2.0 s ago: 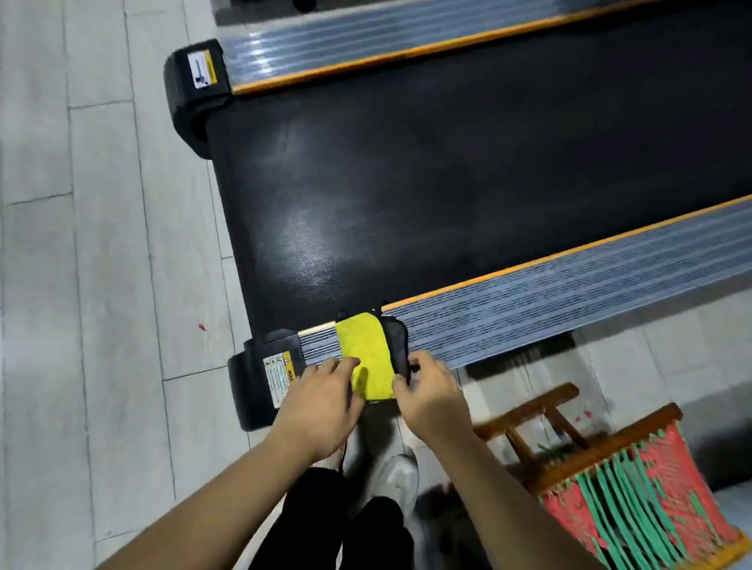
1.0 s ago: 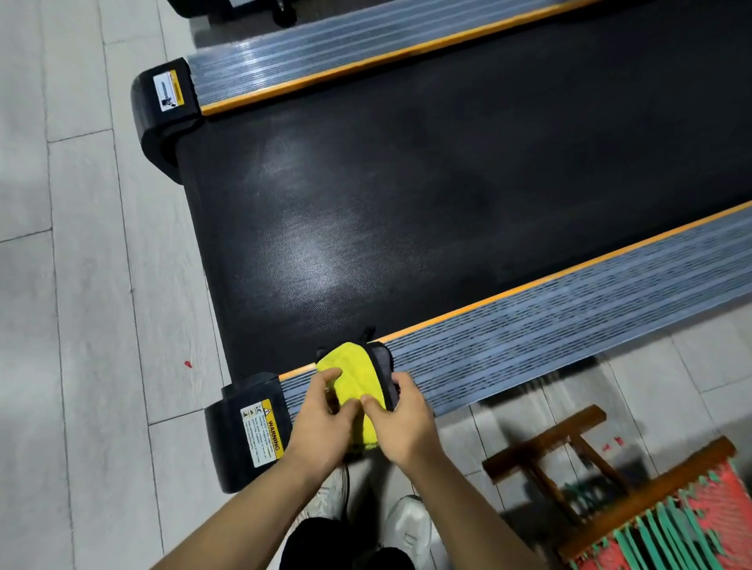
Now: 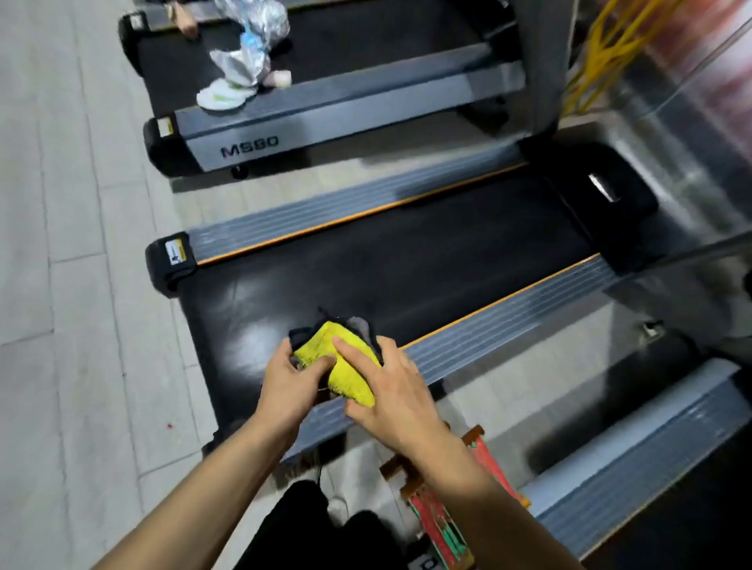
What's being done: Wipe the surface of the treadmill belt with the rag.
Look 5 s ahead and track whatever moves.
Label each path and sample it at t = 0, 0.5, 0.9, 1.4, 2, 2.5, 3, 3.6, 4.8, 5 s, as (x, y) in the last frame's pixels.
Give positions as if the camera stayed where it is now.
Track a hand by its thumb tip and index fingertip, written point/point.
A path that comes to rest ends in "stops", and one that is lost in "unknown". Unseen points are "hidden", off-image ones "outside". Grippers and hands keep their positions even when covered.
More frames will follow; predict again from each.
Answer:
yellow and gray rag: (338, 358) (399, 282) (409, 244) (448, 241) (492, 265) (525, 269) (555, 235) (541, 217) (513, 178) (529, 178)
left hand: (331, 360)/(324, 342) (349, 296)/(343, 257) (351, 287)/(343, 260) (419, 270)/(410, 259) (454, 296)/(450, 285) (496, 288)/(492, 278) (519, 246)/(515, 234) (520, 237)/(520, 220) (510, 214)/(510, 198) (510, 214)/(510, 199)
right hand: (348, 403)/(340, 335) (407, 321)/(409, 263) (417, 276)/(416, 222) (456, 258)/(450, 226) (496, 273)/(497, 255) (526, 275)/(529, 261) (555, 240)/(563, 228) (539, 225)/(547, 211) (516, 188)/(510, 179) (532, 184)/(525, 179)

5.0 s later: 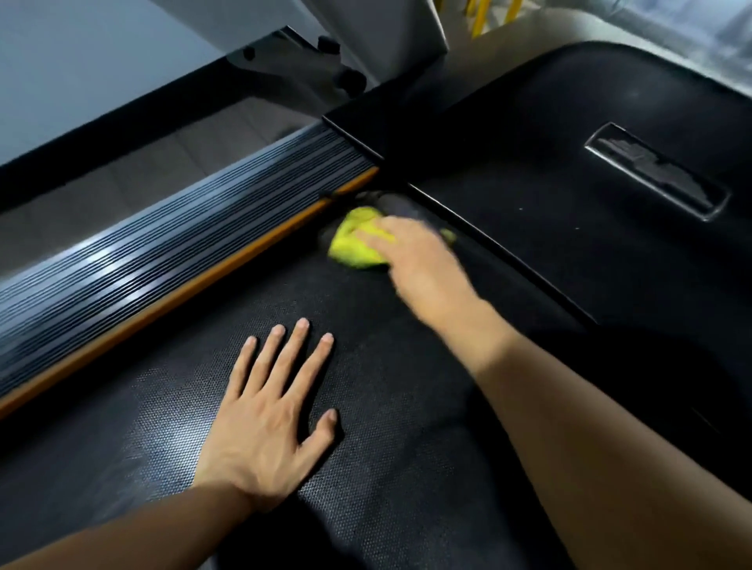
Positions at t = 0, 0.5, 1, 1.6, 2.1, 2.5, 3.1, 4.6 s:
yellow and gray rag: (374, 235) (381, 249) (513, 310) (561, 344) (425, 290) (500, 362) (371, 294) (451, 380)
left hand: (335, 412)/(326, 340) (335, 408)/(327, 336) (336, 408)/(326, 336) (333, 408)/(323, 337) (335, 409)/(323, 337) (333, 408)/(322, 335) (335, 410)/(321, 335) (264, 514)/(271, 422)
right hand: (388, 261)/(368, 239) (394, 276)/(372, 255) (503, 345)/(506, 305) (573, 388)/(556, 338) (412, 305)/(402, 291) (513, 401)/(489, 367) (375, 325)/(351, 290) (439, 418)/(433, 386)

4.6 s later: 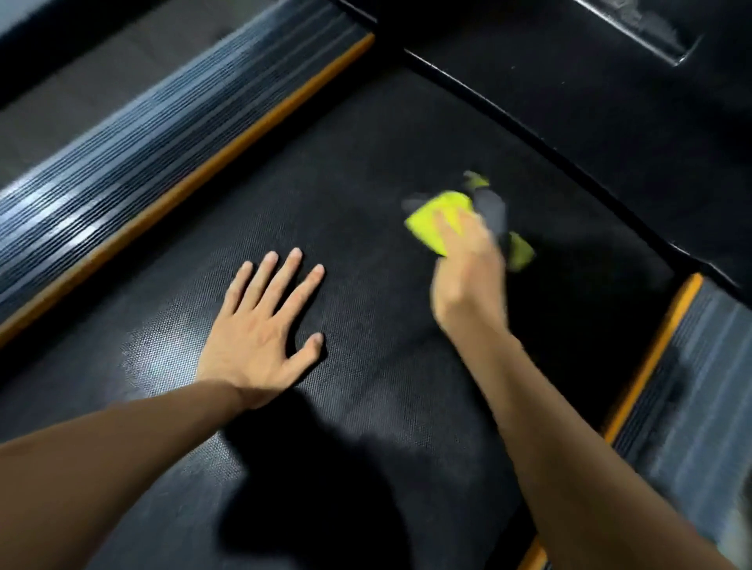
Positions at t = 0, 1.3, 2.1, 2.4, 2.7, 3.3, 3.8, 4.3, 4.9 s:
yellow and gray rag: (456, 223) (431, 257) (553, 234) (501, 259) (569, 271) (550, 291) (350, 396) (219, 250) (271, 240)
left hand: (318, 335)/(311, 269) (318, 334)/(312, 267) (317, 335)/(311, 267) (318, 334)/(313, 267) (320, 337)/(315, 268) (320, 331)/(315, 269) (232, 411)/(216, 348) (234, 407)/(210, 341) (249, 476)/(196, 414)
right hand: (449, 253)/(440, 234) (442, 291)/(421, 264) (555, 278)/(549, 236) (505, 301)/(501, 261) (580, 317)/(566, 269) (535, 337)/(541, 282) (361, 428)/(325, 393) (221, 280)/(213, 250) (274, 284)/(262, 242)

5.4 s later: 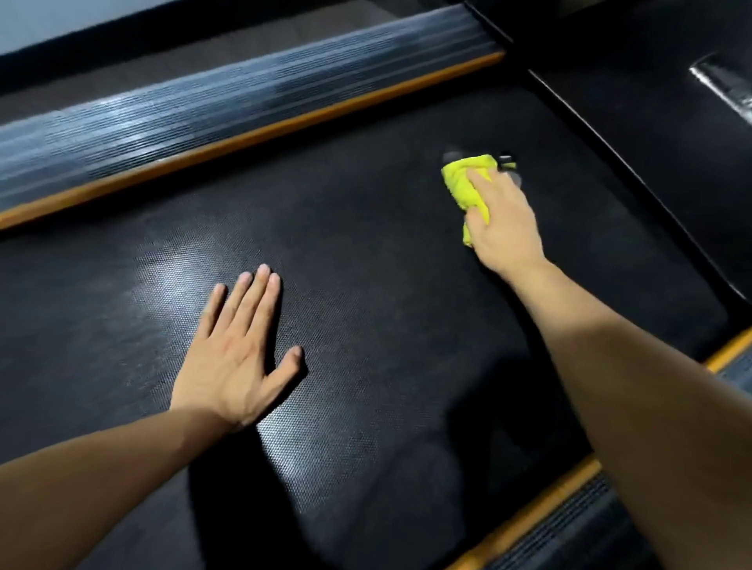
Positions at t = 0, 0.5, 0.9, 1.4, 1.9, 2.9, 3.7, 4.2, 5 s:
yellow and gray rag: (479, 188) (343, 269) (491, 241) (569, 280) (498, 347) (581, 313) (324, 247) (177, 225) (259, 204)
left hand: (298, 346)/(272, 279) (297, 354)/(273, 292) (322, 414)/(305, 342) (323, 411)/(304, 339) (322, 412)/(303, 340) (322, 413)/(303, 341) (175, 354)/(171, 291) (177, 352)/(170, 288) (169, 350)/(156, 293)
right hand: (476, 211)/(476, 178) (346, 305)/(331, 266) (481, 270)/(480, 235) (560, 307)/(574, 267) (500, 388)/(507, 328) (564, 340)/(578, 296) (322, 273)/(314, 233) (189, 252)/(172, 229) (273, 236)/(258, 209)

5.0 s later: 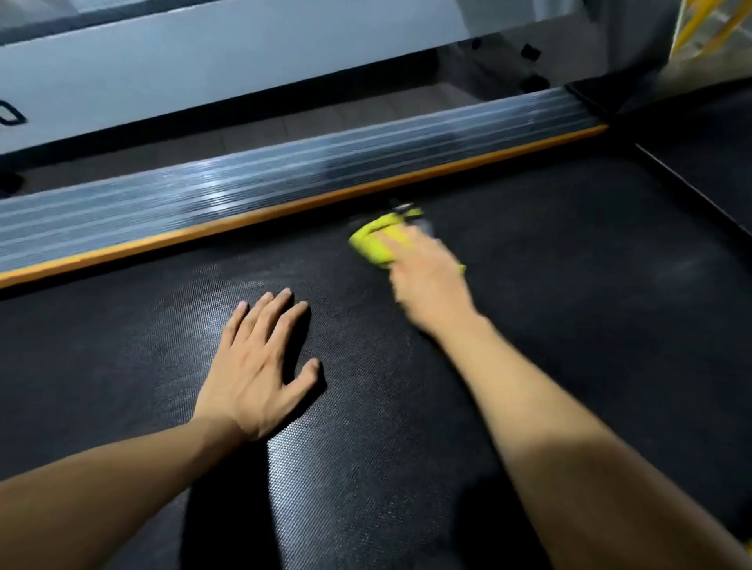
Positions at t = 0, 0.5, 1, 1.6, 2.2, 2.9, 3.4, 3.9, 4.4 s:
yellow and gray rag: (391, 239) (358, 312) (359, 368) (578, 358) (405, 479) (489, 510) outside (340, 312) (204, 275)
left hand: (316, 360)/(303, 308) (316, 358)/(299, 298) (313, 360)/(301, 299) (304, 356)/(290, 307) (331, 538)/(322, 458) (335, 537)/(328, 459) (335, 541)/(328, 463) (175, 410)/(172, 351) (172, 408)/(163, 352)
right hand: (401, 268)/(387, 244) (368, 344)/(347, 310) (365, 410)/(351, 365) (563, 384)/(571, 337) (415, 533)/(387, 468) (525, 568)/(496, 488) outside/(403, 560) (335, 337)/(331, 293) (218, 304)/(195, 274)

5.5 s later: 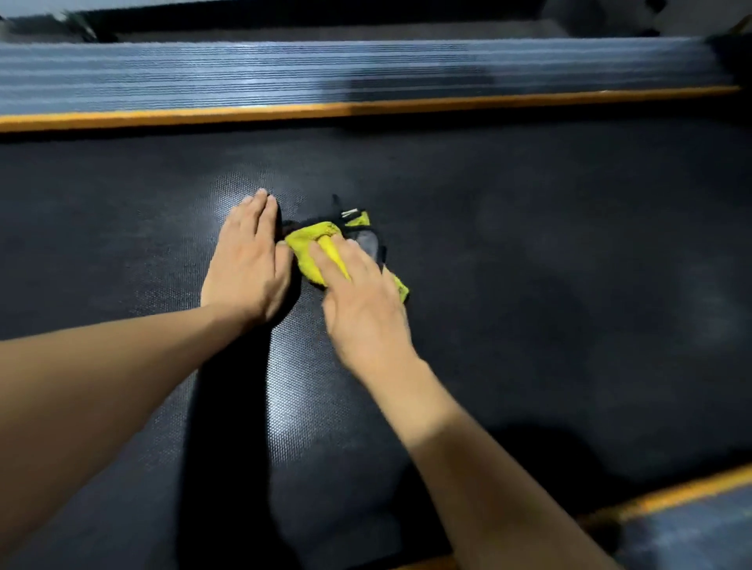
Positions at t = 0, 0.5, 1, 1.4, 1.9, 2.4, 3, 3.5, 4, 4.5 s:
yellow and gray rag: (333, 251) (543, 263) (320, 335) (422, 372) (594, 396) (355, 435) (455, 389) (241, 393) (308, 144) (136, 167)
left hand: (279, 240)/(266, 201) (307, 367)/(293, 309) (272, 432)/(256, 366) (269, 431)/(253, 367) (264, 432)/(252, 369) (264, 430)/(254, 368) (202, 500)/(218, 403) (148, 559)/(166, 438) (120, 302)/(110, 246) (75, 338)/(65, 274)
right hand: (329, 294)/(315, 244) (524, 286)/(538, 245) (331, 384)/(312, 327) (404, 440)/(422, 362) (554, 437)/(590, 374) (384, 486)/(348, 420) (454, 435)/(437, 379) (263, 425)/(228, 377) (297, 166)/(303, 133) (150, 206)/(132, 167)

